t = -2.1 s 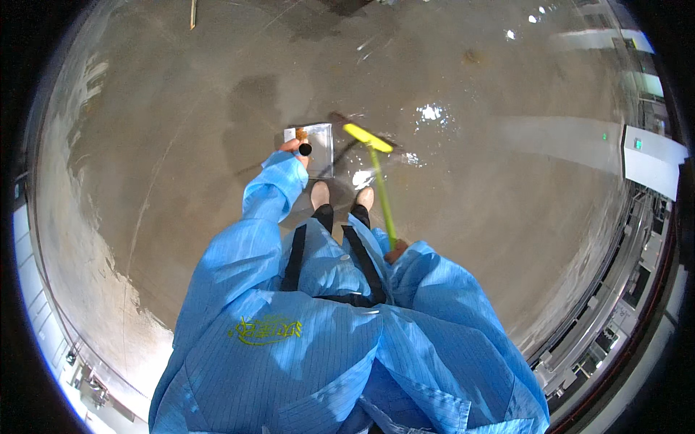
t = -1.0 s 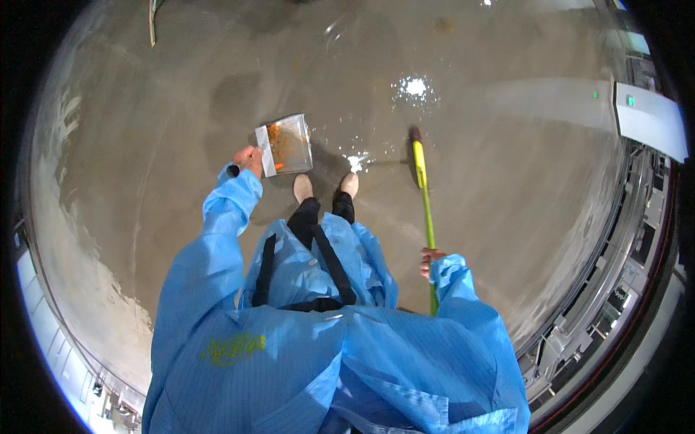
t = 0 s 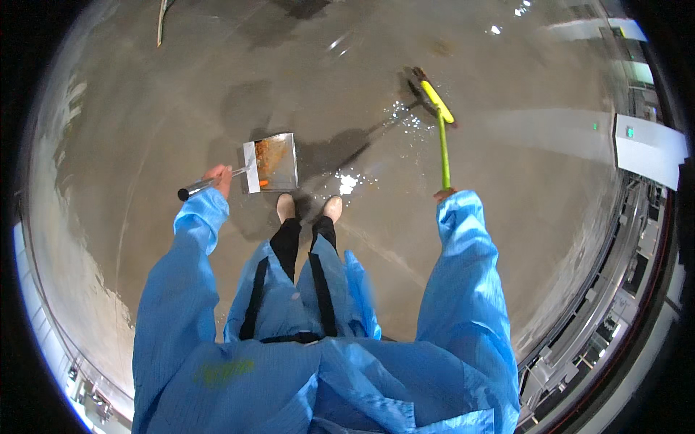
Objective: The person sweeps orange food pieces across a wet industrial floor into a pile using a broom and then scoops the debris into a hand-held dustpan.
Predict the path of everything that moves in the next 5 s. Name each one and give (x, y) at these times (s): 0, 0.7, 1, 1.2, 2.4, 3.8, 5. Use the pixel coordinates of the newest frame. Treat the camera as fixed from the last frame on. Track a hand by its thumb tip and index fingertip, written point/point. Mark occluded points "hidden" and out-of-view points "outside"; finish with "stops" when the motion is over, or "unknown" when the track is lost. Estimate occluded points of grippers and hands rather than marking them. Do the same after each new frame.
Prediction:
yellow-green broom: (442, 125) (305, 194) (316, 198) (354, 207) (309, 93) (349, 83) (328, 186)
long-handled metal dustpan: (269, 164) (271, 173) (267, 173) (260, 174) (234, 167) (232, 147) (236, 188)
left hand: (228, 168)/(222, 181) (228, 161)/(223, 173) (230, 164)/(226, 175) (213, 172)/(214, 180) (164, 267)/(171, 265) (161, 268)/(172, 270) (219, 190)/(221, 198)
right hand: (441, 196)/(439, 198) (347, 287)/(347, 284) (356, 306)/(354, 299) (369, 303)/(367, 297) (367, 157)/(366, 145) (423, 82)/(423, 85) (341, 263)/(345, 260)

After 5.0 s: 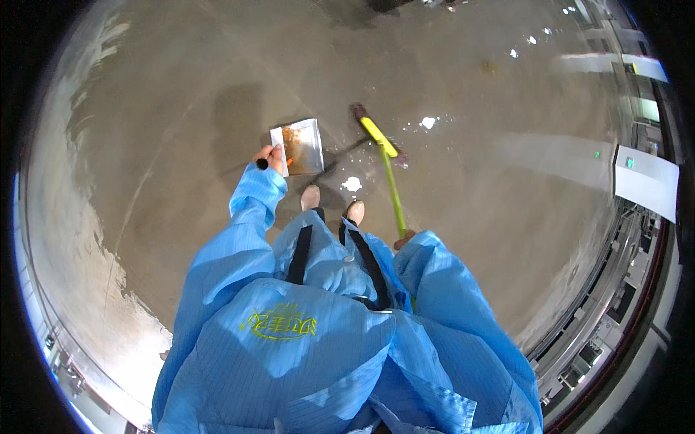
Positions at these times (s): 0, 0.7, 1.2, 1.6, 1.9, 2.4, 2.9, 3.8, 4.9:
yellow-green broom: (388, 163) (380, 130) (327, 146) (344, 152) (355, 183) (277, 187) (370, 178) (455, 70) outside
long-handled metal dustpan: (298, 148) (297, 146) (297, 146) (293, 146) (294, 147) (285, 152) (278, 147) (283, 136) (270, 108)
left hand: (279, 147)/(277, 156) (285, 136)/(280, 139) (281, 133)/(278, 136) (284, 138)/(278, 142) (282, 140)/(279, 150) (232, 151)/(232, 151) (182, 180)/(184, 180) (191, 188)/(193, 189) (218, 179)/(221, 183)
right hand: (393, 241)/(395, 239) (397, 238)/(403, 232) (342, 250)/(344, 246) (378, 276)/(381, 269) (374, 260)/(379, 259) (362, 281)/(360, 280) (403, 276)/(402, 276) (434, 187)/(434, 186) (505, 19)/(496, 13)

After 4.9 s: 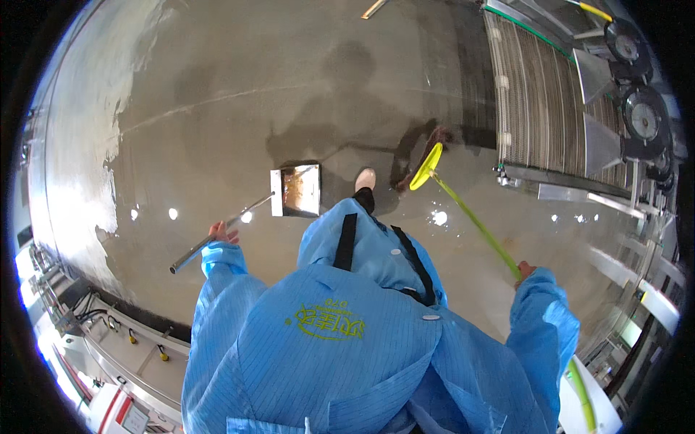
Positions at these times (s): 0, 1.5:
yellow-green broom: (456, 200) (667, 136)
long-handled metal dustpan: (295, 191) (280, 129)
left hand: (221, 221)/(222, 221) (296, 112)/(296, 118)
right hand: (518, 285)/(521, 269) (428, 34)/(425, 28)

